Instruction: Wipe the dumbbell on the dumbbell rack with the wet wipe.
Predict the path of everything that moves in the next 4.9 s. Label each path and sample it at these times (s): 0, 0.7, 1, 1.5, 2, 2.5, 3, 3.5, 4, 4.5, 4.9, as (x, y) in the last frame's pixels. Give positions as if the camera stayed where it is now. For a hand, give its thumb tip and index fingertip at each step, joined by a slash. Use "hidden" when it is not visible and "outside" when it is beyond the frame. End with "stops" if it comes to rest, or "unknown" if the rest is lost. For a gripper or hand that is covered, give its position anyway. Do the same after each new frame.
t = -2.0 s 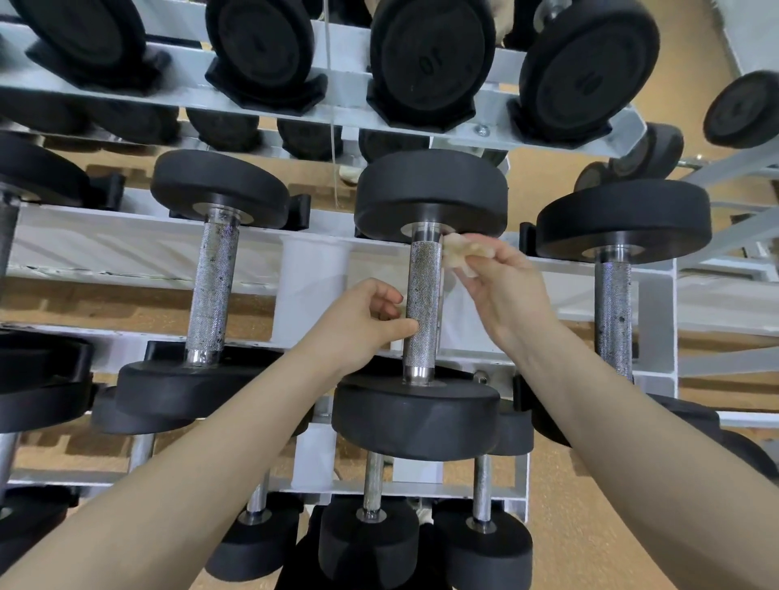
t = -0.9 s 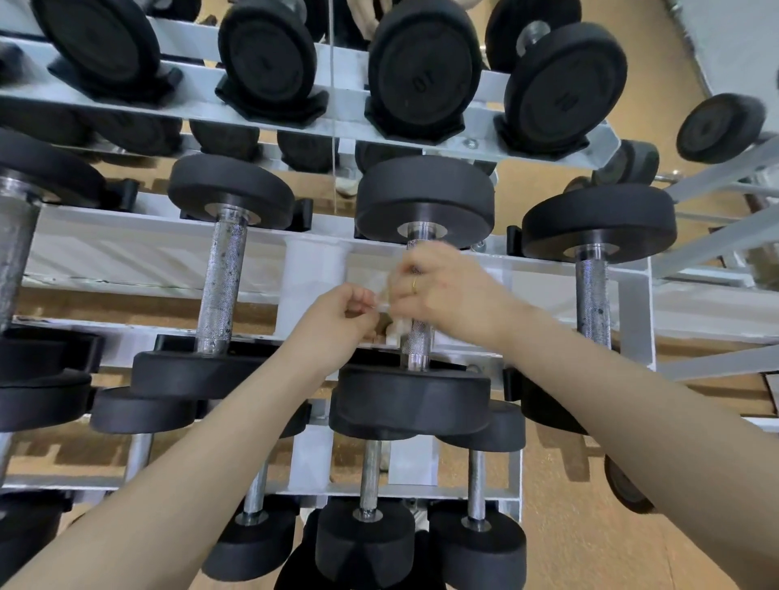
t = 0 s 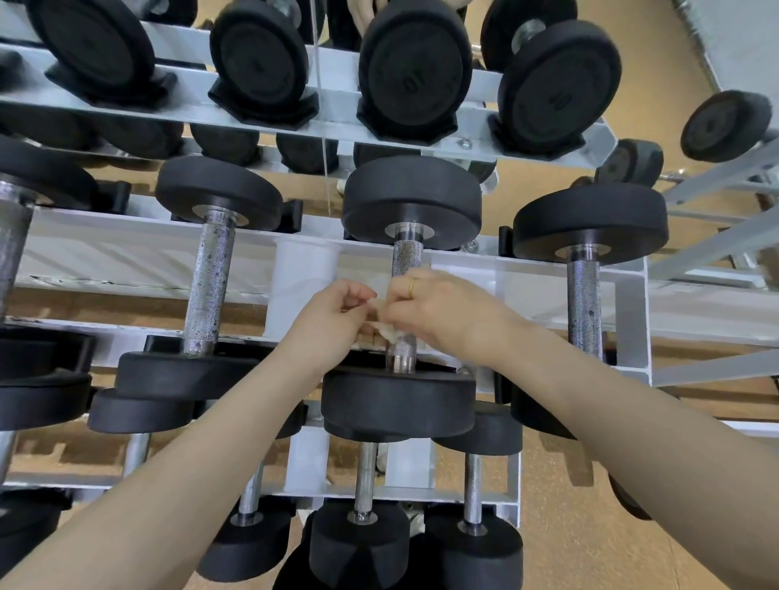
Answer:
yellow-stained crumpled wet wipe: (382, 321) (427, 245) (385, 264) (406, 275) (429, 287) (397, 321) (385, 235) (376, 346) (403, 310) (427, 279) (427, 343)
left hand: (364, 307)/(378, 298) (402, 326)/(391, 302) (399, 323)/(379, 285) (370, 311)/(381, 305) (362, 316)/(383, 318) (351, 338)/(386, 315) (348, 340)/(378, 310) (342, 328)/(355, 290) (359, 328)/(383, 303) (380, 323)/(396, 304) (366, 312)/(390, 293)
right hand: (400, 319)/(388, 319) (431, 256)/(423, 265) (401, 281)/(389, 265) (410, 355)/(377, 339) (442, 297)/(426, 284) (407, 335)/(398, 340) (411, 251)/(400, 262) (405, 345)/(385, 361) (430, 269)/(390, 275) (434, 291)/(415, 282) (443, 356)/(422, 360)

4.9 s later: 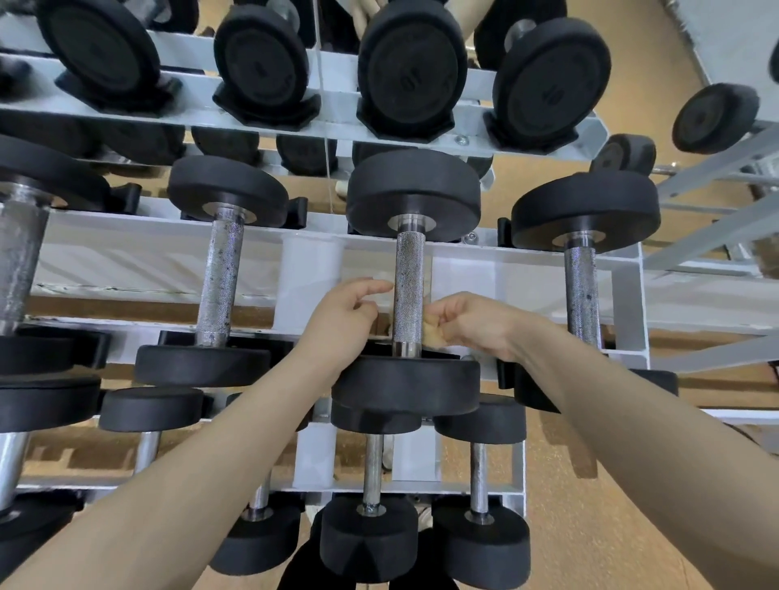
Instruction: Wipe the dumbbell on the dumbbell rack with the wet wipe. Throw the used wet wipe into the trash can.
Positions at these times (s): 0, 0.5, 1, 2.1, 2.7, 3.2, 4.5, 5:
yellow-stained crumpled wet wipe: (432, 331) (442, 309) (385, 366) outside outside outside hidden hidden
left hand: (372, 301)/(395, 283) (370, 278)/(397, 266) (353, 354)/(351, 339) outside outside outside outside outside
right hand: (447, 343)/(427, 348) (455, 336)/(437, 330) (397, 369)/(363, 366) outside outside outside outside outside

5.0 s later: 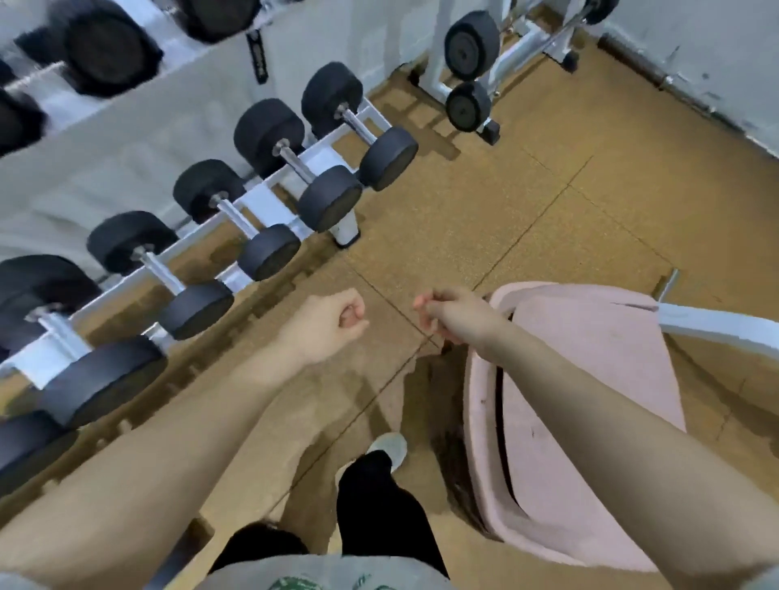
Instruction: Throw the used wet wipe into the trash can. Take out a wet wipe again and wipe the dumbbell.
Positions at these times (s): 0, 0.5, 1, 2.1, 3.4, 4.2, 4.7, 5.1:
left hand: (367, 322)/(359, 322) outside outside outside outside unknown
right hand: (420, 304)/(415, 310) outside outside outside outside unknown

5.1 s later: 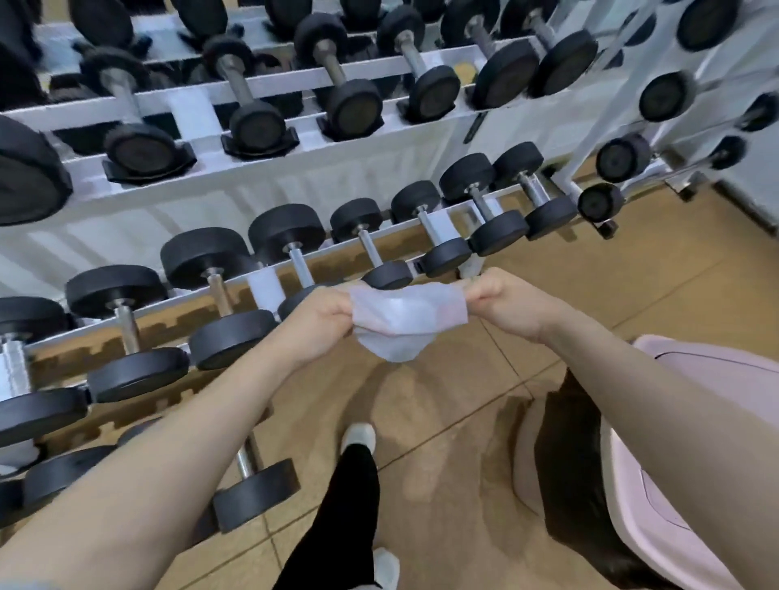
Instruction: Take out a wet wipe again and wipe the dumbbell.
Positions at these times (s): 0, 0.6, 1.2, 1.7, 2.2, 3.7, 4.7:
white wet wipe: (405, 316) (445, 140) (485, 76) (488, 48) (434, 21) (415, 50) (426, 47)
left hand: (378, 314)/(396, 306) (421, 125)/(421, 150) (475, 69)/(469, 76) (476, 53)/(472, 25) (437, 71)/(426, 67) (421, 74)/(421, 75) (414, 73)/(417, 65)
right hand: (451, 308)/(427, 307) (474, 122)/(480, 156) (500, 63)/(515, 63) (491, 39)/(483, 41) (436, 28)/(428, 18) (422, 65)/(411, 65) (421, 39)/(418, 40)

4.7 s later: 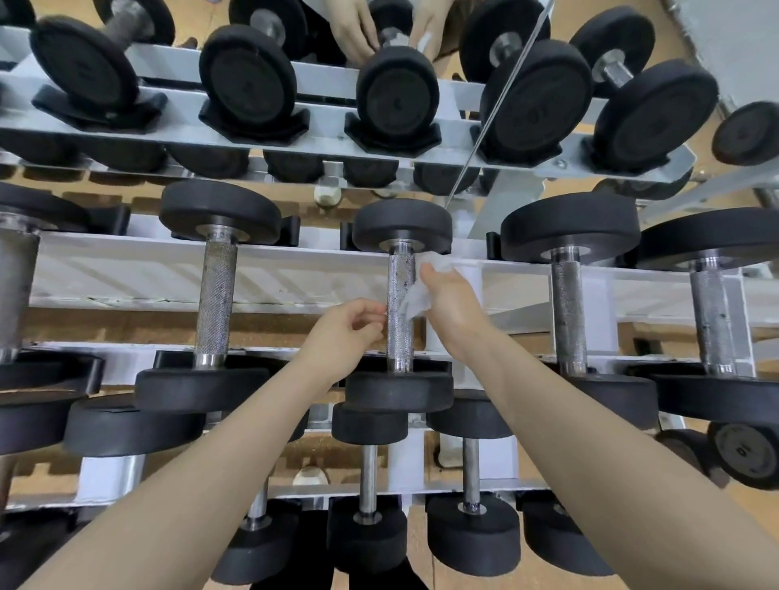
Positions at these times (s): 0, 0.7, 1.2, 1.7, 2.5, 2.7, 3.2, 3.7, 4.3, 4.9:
white wet wipe: (421, 287) (434, 290) (433, 346) (386, 309) (393, 301) (395, 307) (398, 332) (401, 359) (433, 272) (426, 281)
left hand: (377, 323)/(391, 309) (375, 336)/(394, 313) (373, 333)/(392, 313) (377, 342)/(391, 333) (389, 380)/(395, 372) (386, 382)/(392, 371) (387, 382)/(392, 370) (386, 384)/(392, 375) (401, 408)/(393, 378) (397, 406)/(387, 379)
right hand: (422, 262)/(408, 271) (439, 280)/(423, 286) (432, 332)/(421, 347) (408, 305)/(389, 305) (420, 301)/(398, 305) (400, 340)/(380, 347) (415, 282)/(399, 290) (407, 349)/(384, 362) (432, 248)/(418, 251) (418, 266)/(406, 263)

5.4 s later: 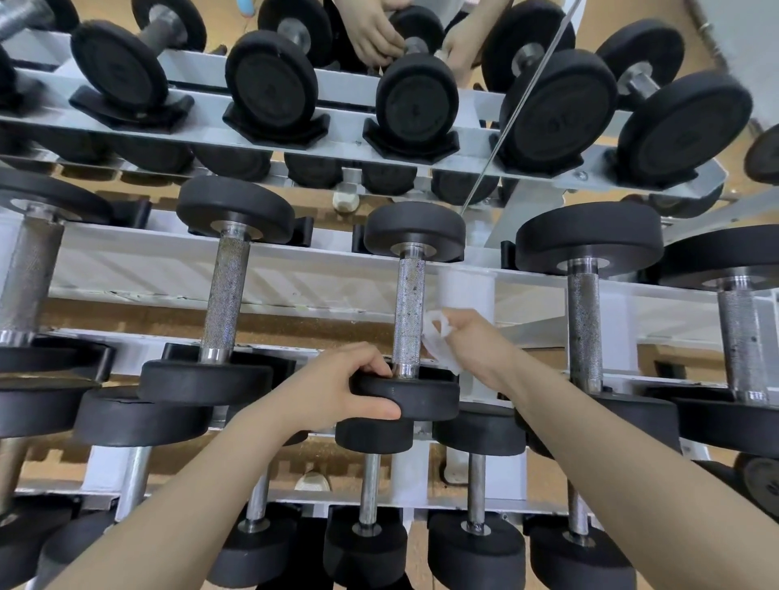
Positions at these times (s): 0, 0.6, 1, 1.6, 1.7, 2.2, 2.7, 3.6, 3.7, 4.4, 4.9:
white wet wipe: (438, 339) (434, 284) (430, 343) (409, 243) (383, 268) (397, 342) (379, 276) (428, 300) (437, 292) (409, 355) (335, 372)
left hand: (402, 411)/(393, 382) (398, 409)/(392, 383) (399, 408)/(393, 382) (400, 407)/(394, 380) (401, 411)/(394, 380) (399, 412)/(372, 368) (396, 410)/(382, 377) (396, 410)/(381, 380) (397, 409)/(382, 379) (394, 398)/(384, 365) (288, 346)/(296, 362)
right hand: (444, 347)/(435, 351) (426, 257)/(407, 272) (416, 307)/(413, 334) (445, 270)/(402, 234) (422, 284)/(386, 276) (432, 357)/(381, 367) (431, 301)/(402, 283) (454, 294)/(431, 285) (458, 284)/(441, 270) (463, 361)/(417, 357) (347, 344)/(334, 340)

